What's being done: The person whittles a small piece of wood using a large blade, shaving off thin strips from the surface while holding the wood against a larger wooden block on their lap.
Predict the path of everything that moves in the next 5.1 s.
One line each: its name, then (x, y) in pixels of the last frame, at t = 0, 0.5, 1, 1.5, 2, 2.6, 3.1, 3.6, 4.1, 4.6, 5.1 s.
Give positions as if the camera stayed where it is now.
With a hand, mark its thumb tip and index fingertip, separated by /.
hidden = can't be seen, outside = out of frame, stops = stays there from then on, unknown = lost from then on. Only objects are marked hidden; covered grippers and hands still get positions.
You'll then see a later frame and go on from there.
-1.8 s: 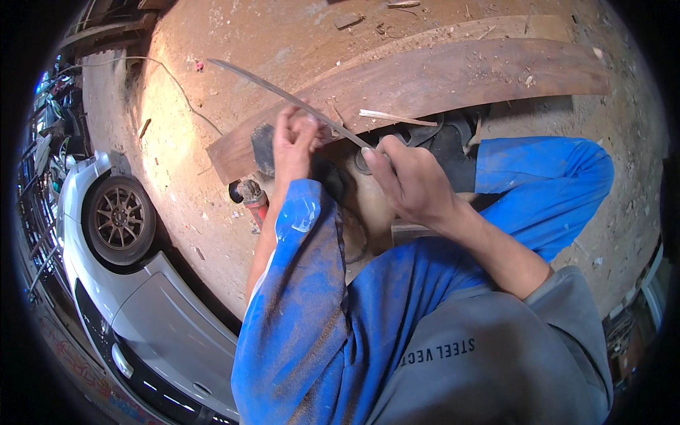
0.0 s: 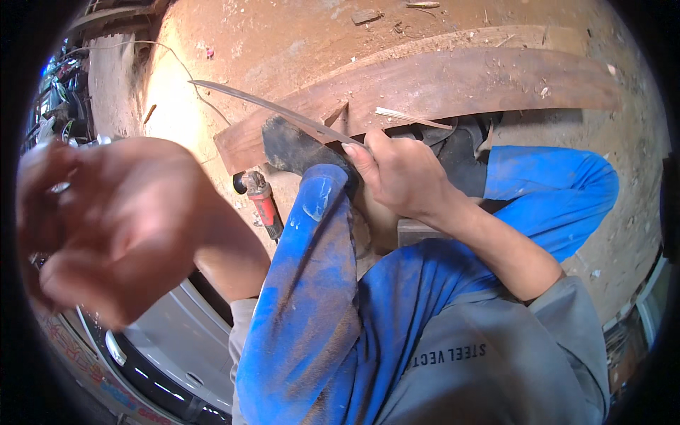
long machete blade: (292, 116) (354, 55) (384, 34) (381, 31) (382, 45) (453, 39) (394, 51) (564, 18) (413, 44) (416, 37) (407, 84)
small wooden stick for whittling: (336, 115) (352, 89) (382, 68) (384, 70) (385, 74) (378, 74) (383, 61) (435, 2) (411, 72) (416, 65) (445, 103)
left hand: (76, 230)/(53, 201) (359, 101)/(344, 79) (395, 79)/(385, 54) (382, 78)/(377, 61) (378, 81)/(375, 68) (377, 77)/(373, 67) (379, 71)/(369, 57) (317, 73)/(309, 66) (321, 73)/(313, 66) (323, 73)/(315, 66) (370, 55)/(367, 34)
right hand: (351, 153)/(378, 156) (397, 102)/(409, 121) (428, 84)/(434, 125) (425, 81)/(433, 122) (422, 103)/(425, 135) (460, 91)/(435, 128) (428, 86)/(428, 136) (600, 75)/(527, 147) (454, 92)/(460, 134) (444, 87)/(448, 117) (427, 108)/(429, 116)

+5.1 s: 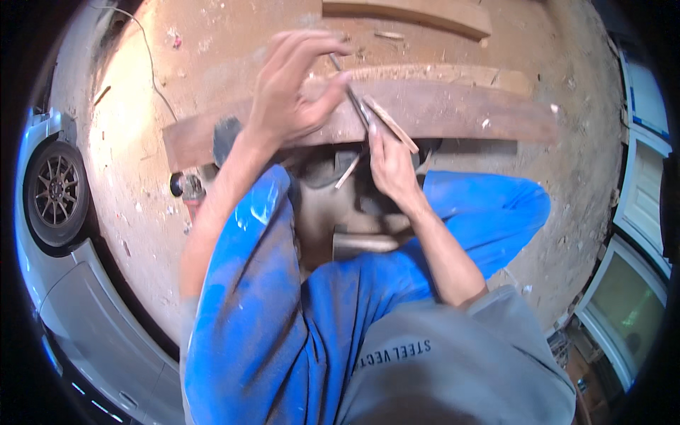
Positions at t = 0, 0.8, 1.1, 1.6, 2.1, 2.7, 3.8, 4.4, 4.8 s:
long machete blade: (356, 103) (362, 114) (414, 92) (398, 90) (396, 91) (408, 111) (398, 80) (380, 89) (409, 85)
small wooden stick for whittling: (390, 123) (387, 121) (386, 119) (373, 122) (368, 121) (380, 120) (372, 111) (375, 116) (391, 97)
left hand: (337, 68)/(340, 49) (336, 88)/(346, 77) (355, 114)/(361, 90) (352, 107)/(357, 91) (343, 93)/(339, 93) (335, 89)/(332, 98) (363, 118)/(364, 106) (366, 121)/(366, 110) (362, 104)/(359, 80)
right hand: (372, 126)/(371, 135) (375, 153)/(387, 163) (401, 142)/(417, 140) (391, 144)/(400, 146) (388, 149)/(394, 153) (396, 145)/(396, 156) (417, 156)/(397, 179) (400, 154)/(395, 171) (429, 151)/(415, 171)

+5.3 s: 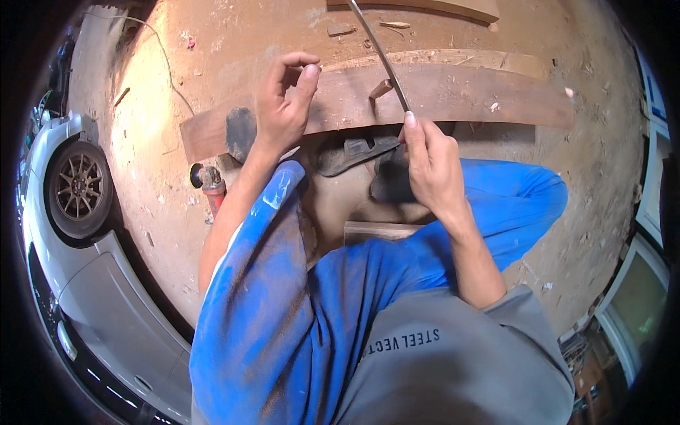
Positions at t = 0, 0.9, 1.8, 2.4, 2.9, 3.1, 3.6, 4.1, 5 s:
long machete blade: (387, 66) (359, 78) (350, 76) (358, 84) (355, 83) (351, 81) (353, 89) (368, 90) (363, 87)
small wooden stick for whittling: (381, 89) (370, 96) (366, 95) (370, 102) (364, 98) (363, 102) (352, 91) (357, 89) (355, 93)
left hand: (311, 72)/(314, 61) (339, 91)/(333, 80) (352, 97)/(345, 87) (359, 105)/(359, 93) (344, 102)/(345, 91) (343, 102)/(345, 93) (327, 89)/(324, 76) (336, 88)/(335, 73) (319, 97)/(323, 87)
right hand: (408, 120)/(411, 145) (386, 129)/(397, 145) (379, 128)/(394, 140) (386, 129)/(395, 140) (377, 126)/(385, 139) (378, 127)/(385, 140) (374, 131)/(384, 144) (388, 127)/(391, 126) (383, 141)/(395, 150)

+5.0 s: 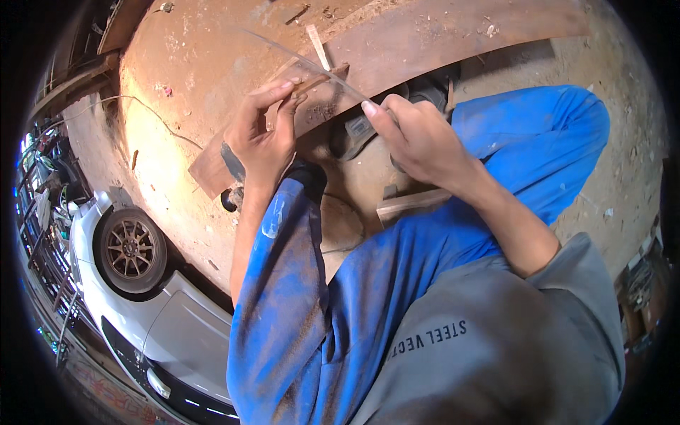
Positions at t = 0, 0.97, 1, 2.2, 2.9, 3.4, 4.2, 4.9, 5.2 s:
long machete blade: (322, 71) (344, 69) (343, 68) (344, 72) (348, 73) (339, 71) (330, 43) (330, 54) (325, 54)
small wooden stick for whittling: (321, 80) (336, 78) (337, 78) (324, 83) (333, 88) (324, 88) (336, 73) stops
left hand: (286, 100)/(282, 90) (299, 92)/(299, 83) (302, 92)/(304, 82) (299, 90)/(297, 76) (315, 97)/(320, 83) (306, 95)/(299, 85) (333, 80)/(326, 71) (339, 82)/(334, 78) (333, 79)/(325, 75)
right hand: (368, 122)/(389, 125) (390, 116)/(411, 128) (394, 115)/(414, 127) (379, 111)/(382, 102) (385, 108)/(398, 118) (383, 112)/(388, 112) (399, 112)/(406, 130) (391, 116)/(404, 136) (389, 111)/(405, 130)

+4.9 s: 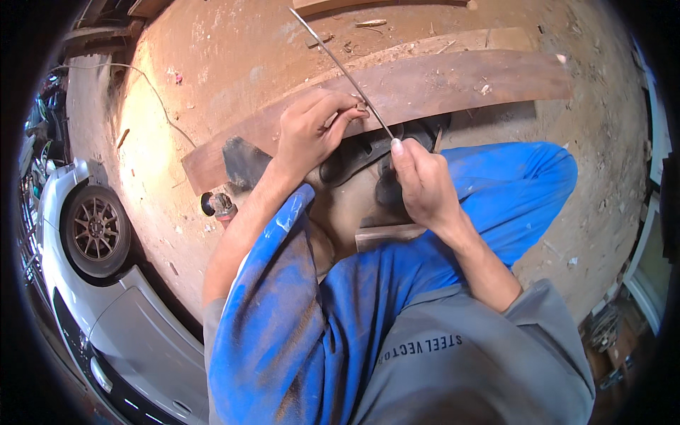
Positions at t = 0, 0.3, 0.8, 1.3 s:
long machete blade: (356, 85) (351, 84) (352, 107) (367, 98)
small wooden stick for whittling: (360, 105) (358, 106) (351, 123) hidden
left hand: (356, 110)/(354, 106) (354, 106)/(348, 101) (241, 95)/(260, 98) (332, 127)/(329, 128)
right hand: (395, 146)/(400, 166) (394, 141)/(402, 161) (382, 140)/(395, 157) (385, 140)/(400, 150)

